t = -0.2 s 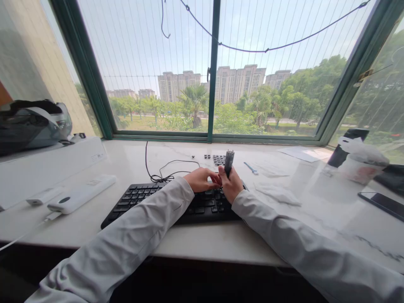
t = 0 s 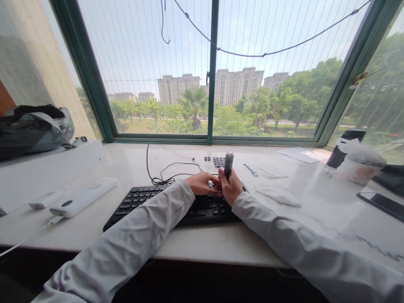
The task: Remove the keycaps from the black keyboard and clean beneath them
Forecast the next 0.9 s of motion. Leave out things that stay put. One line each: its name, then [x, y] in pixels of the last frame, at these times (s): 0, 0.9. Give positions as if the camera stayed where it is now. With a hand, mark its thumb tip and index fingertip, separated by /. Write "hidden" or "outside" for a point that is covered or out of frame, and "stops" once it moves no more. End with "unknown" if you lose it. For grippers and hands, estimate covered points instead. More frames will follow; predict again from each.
black keycap puller tool: [228, 165] [242, 160]
right hand: [219, 169]/[220, 172] [230, 160]/[233, 169]

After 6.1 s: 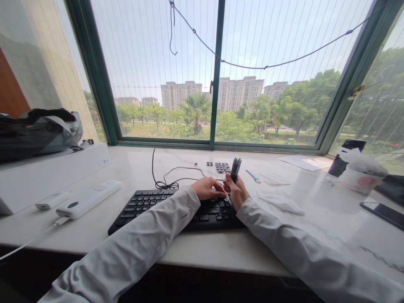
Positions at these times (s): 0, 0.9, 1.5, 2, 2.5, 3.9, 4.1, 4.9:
black keycap puller tool: [235, 171] [244, 168] [237, 172] [234, 173] [227, 172] stops
right hand: [226, 173]/[227, 179] [234, 166]/[238, 172] [227, 171]/[231, 176] [225, 173]/[228, 177] [219, 177]/[221, 180] stops

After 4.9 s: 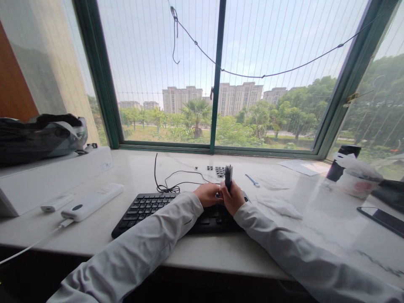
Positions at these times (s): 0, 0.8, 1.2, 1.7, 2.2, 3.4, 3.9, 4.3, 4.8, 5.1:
black keycap puller tool: [229, 178] [250, 165] [235, 173] [235, 174] [239, 173] [239, 176] [239, 176] [239, 177] [239, 176] [241, 173]
small black keycap: hidden hidden [225, 180] [225, 181] [210, 173] hidden hidden hidden hidden hidden
left hand: [224, 203]/[224, 199] [230, 197]/[226, 194] [226, 180]/[224, 179] [226, 184]/[225, 180] [208, 175]/[208, 172] [211, 171]/[211, 170] [211, 171]/[210, 170] [211, 171]/[211, 170] [211, 171]/[211, 169] [213, 167]/[211, 166]
right hand: [222, 182]/[221, 186] [238, 166]/[242, 174] [225, 180]/[228, 184] [224, 182]/[225, 184] [238, 177]/[239, 179] [243, 181]/[243, 182] [243, 182]/[243, 183] [243, 182]/[243, 183] [243, 182]/[243, 183] [243, 178]/[244, 179]

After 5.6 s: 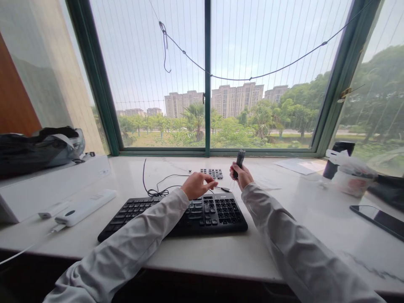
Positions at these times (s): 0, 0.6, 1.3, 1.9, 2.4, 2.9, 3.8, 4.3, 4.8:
black keycap puller tool: [239, 163] [229, 170] [225, 172] [227, 173] [227, 173] [221, 178] [220, 182] [218, 181] [212, 181]
left hand: [218, 183]/[216, 187] [223, 186]/[221, 190] [213, 186]/[206, 192] [218, 199]/[214, 195] [218, 194]/[214, 195] [211, 212]/[209, 206] [212, 208]/[211, 207] [211, 209]/[210, 207] [206, 207]/[205, 206]
right hand: [232, 160]/[233, 167] [227, 164]/[223, 172] [218, 169]/[221, 175] [220, 168]/[223, 178] [221, 168]/[223, 177] [212, 176]/[218, 184] [211, 181]/[214, 185] [211, 179]/[215, 187] [203, 185]/[208, 191]

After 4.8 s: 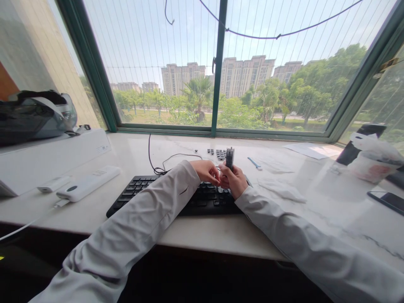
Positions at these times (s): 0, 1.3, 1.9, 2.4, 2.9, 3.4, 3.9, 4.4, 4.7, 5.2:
black keycap puller tool: [229, 161] [232, 167] [238, 158] [242, 151] [241, 153] [238, 154] [236, 154] [239, 157] stops
small black keycap: hidden hidden hidden [227, 156] [226, 158] [225, 158] [221, 158] [210, 155] [211, 153] hidden
right hand: [219, 165]/[222, 172] [221, 170]/[223, 180] unknown

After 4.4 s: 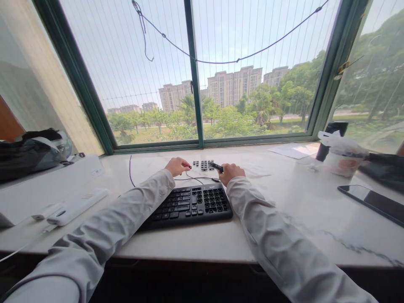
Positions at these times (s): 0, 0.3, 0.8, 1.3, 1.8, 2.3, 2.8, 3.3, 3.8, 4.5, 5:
black keycap puller tool: [217, 167] [220, 167] [220, 168] [220, 168] [220, 168] [220, 168] [220, 165] [216, 157] [218, 160] [212, 163] [204, 171]
left hand: [191, 170]/[191, 169] [195, 168]/[195, 165] [197, 169]/[197, 167] [198, 168]/[196, 167] [197, 169]/[197, 166] [197, 169]/[196, 166] [195, 168]/[194, 166] [192, 178]/[189, 179] [204, 186]/[204, 187] [202, 188]/[201, 187] [195, 186]/[193, 189]
right hand: [219, 171]/[223, 171] [222, 171]/[227, 172] [221, 171]/[225, 172] [220, 172]/[225, 173] [220, 172]/[225, 173] [220, 172]/[225, 172] [221, 168]/[224, 168] [207, 155]/[214, 164] [209, 157]/[218, 170] [203, 157]/[207, 169] [197, 167]/[200, 173]

